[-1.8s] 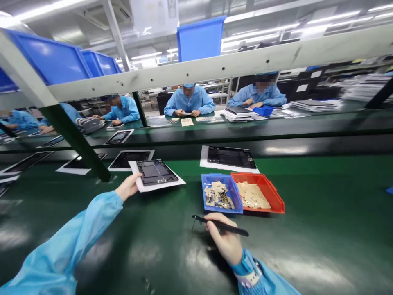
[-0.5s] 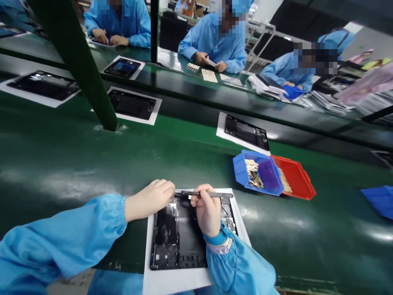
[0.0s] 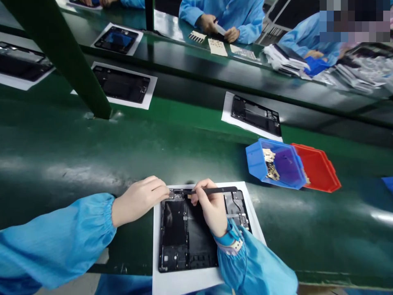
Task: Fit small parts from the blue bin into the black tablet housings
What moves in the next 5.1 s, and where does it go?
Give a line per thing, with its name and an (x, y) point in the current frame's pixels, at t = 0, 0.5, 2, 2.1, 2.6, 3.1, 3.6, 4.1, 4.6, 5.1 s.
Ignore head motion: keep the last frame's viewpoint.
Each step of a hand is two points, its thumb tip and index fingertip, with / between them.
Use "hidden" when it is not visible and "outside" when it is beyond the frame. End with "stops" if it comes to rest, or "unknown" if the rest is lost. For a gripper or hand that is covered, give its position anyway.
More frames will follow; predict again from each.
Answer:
black tweezers: (214, 190) (206, 189) (205, 186) (205, 186) (205, 187) (204, 190) (208, 191) (209, 190) (228, 197) (180, 221)
left hand: (168, 195)/(168, 195) (167, 197)/(164, 199) (167, 195)/(164, 198) (167, 195)/(164, 198) (165, 195)/(171, 195) (164, 199)/(174, 193) (166, 200)/(176, 195) (167, 201)/(178, 193) (174, 205)/(184, 193) (165, 210)/(172, 195)
right hand: (197, 184)/(196, 190) (188, 186)/(190, 192) (186, 185)/(189, 190) (186, 185)/(189, 190) (185, 186)/(188, 191) (186, 187)/(188, 192) (191, 187)/(193, 193) (191, 187)/(193, 193) (209, 187)/(206, 189) (179, 206)/(180, 209)

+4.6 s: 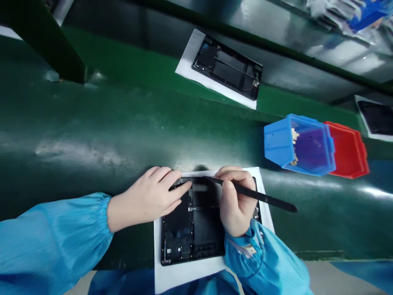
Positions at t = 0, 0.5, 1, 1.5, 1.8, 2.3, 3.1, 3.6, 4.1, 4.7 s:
black tweezers: (252, 193) (185, 213) (196, 218) (203, 193) (202, 185) (200, 198) (185, 225) (207, 235) outside (252, 194)
left hand: (178, 195)/(190, 182) (167, 202)/(176, 185) (171, 194)/(179, 183) (173, 184)/(176, 186) (171, 187)/(177, 186) (179, 179)/(176, 182) (172, 201)/(181, 184) (170, 197)/(184, 182) (201, 173)/(199, 162) (164, 164)/(165, 148)
right hand: (225, 178)/(220, 181) (184, 197)/(185, 199) (189, 196)/(188, 202) (203, 188)/(200, 193) (195, 178)/(194, 181) (195, 189)/(195, 193) (183, 200)/(184, 204) (197, 200)/(190, 199) (249, 286)/(243, 286) (231, 197)/(222, 198)

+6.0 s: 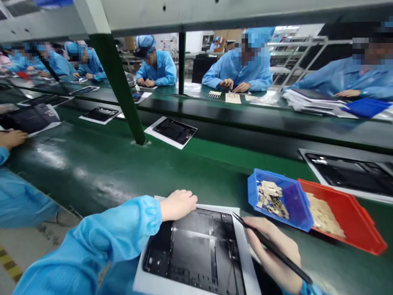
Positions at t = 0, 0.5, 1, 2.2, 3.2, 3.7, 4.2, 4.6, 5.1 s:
black tablet housing on white sheet: (195, 248) (211, 149) (244, 147) (190, 142) stops
black tweezers: (270, 247) (247, 245) hidden (267, 190) (267, 199) (234, 218) (229, 217) (369, 239) (230, 225)
small flex cable part: hidden hidden hidden hidden (246, 183) (214, 205) (211, 206) (215, 211) (210, 210)
left hand: (195, 209)/(192, 205) (207, 132)/(210, 132) (239, 128)/(244, 123) (206, 205)/(216, 208) (208, 204)/(213, 204) (209, 204)/(211, 208) (210, 206)/(212, 211) (209, 210)/(212, 212) (207, 207)/(212, 199)
right hand: (249, 229)/(244, 224) (251, 248)/(245, 242) (246, 247)/(239, 241) (260, 190)/(265, 187) (251, 188)/(248, 185) (218, 205)/(218, 205) (218, 205)/(212, 205) (346, 221)/(343, 223) (221, 212)/(214, 208)

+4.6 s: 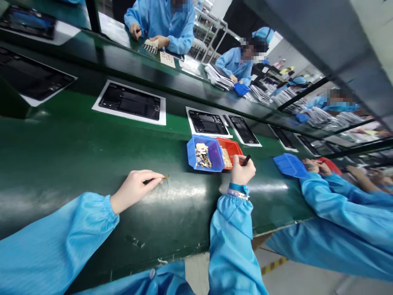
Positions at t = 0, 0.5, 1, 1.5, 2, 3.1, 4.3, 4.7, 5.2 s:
black tweezers: (246, 161) (180, 186) (250, 163) (239, 158) (196, 177) (176, 187) (229, 194) (213, 195) (167, 188)
small flex cable part: (166, 178) (162, 180) (163, 183) (164, 183) (165, 184) (163, 181) (240, 221) (210, 222) (153, 214)
left hand: (160, 179)/(163, 180) (158, 178)/(162, 169) (157, 178)/(161, 172) (157, 179)/(161, 173) (158, 179)/(162, 175) (157, 178)/(160, 180) (238, 150)/(238, 152) (215, 198)/(207, 206) (151, 199)/(146, 209)
right hand: (239, 154)/(237, 156) (172, 177)/(165, 176) (234, 153)/(237, 152) (234, 159)/(231, 155) (190, 169)/(185, 165) (166, 183)/(162, 184) (243, 216)/(214, 199) (210, 214)/(193, 178) (154, 204)/(150, 173)

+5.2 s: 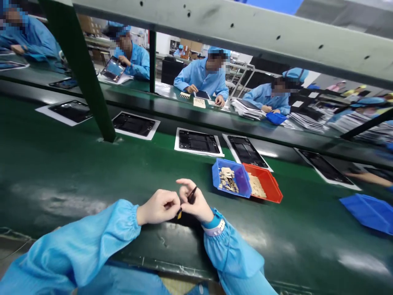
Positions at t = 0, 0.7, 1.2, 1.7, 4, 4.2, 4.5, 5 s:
black tablet housing on white sheet: (247, 152) (247, 152) (247, 152) (247, 152) (171, 223) (170, 226) (166, 224) (168, 216)
black tweezers: (191, 195) (199, 196) (198, 195) (196, 196) hidden outside (186, 192) (181, 183)
small flex cable part: (179, 214) (174, 193) (174, 197) (174, 198) hidden hidden (162, 187) (164, 181)
left hand: (178, 202)/(174, 209) (171, 189)/(168, 193) (172, 193)/(169, 197) (173, 191)/(170, 197) (168, 250)/(167, 242) (156, 294)/(164, 289) (155, 194)/(158, 191) (152, 186)/(152, 190)
right hand: (181, 204)/(179, 183) (187, 195)/(188, 190) (189, 193)/(187, 192) (187, 194)/(183, 193) unknown

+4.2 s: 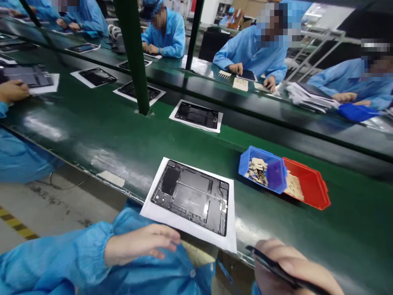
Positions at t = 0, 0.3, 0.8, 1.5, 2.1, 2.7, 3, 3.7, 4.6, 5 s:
black tweezers: (286, 273) (213, 168) (208, 162) (200, 166) (199, 167) (200, 166) (199, 167) (198, 167) (201, 167) (201, 167)
small flex cable part: hidden (190, 159) (190, 157) (182, 165) stops
left hand: (174, 238)/(180, 238) (180, 167)/(183, 165) (178, 160)/(178, 164) (171, 161)/(171, 162) (170, 161)/(171, 162) (170, 161)/(171, 162) (170, 162)/(171, 162) (173, 168)/(179, 166) stops
right hand: (303, 287)/(283, 272) (204, 162)/(200, 162) (201, 157)/(198, 159) (188, 162)/(188, 167) (187, 163)/(187, 167) (187, 162)/(187, 167) (187, 163)/(187, 167) (186, 163)/(186, 166) (190, 163)/(191, 167) (191, 163)/(191, 167)

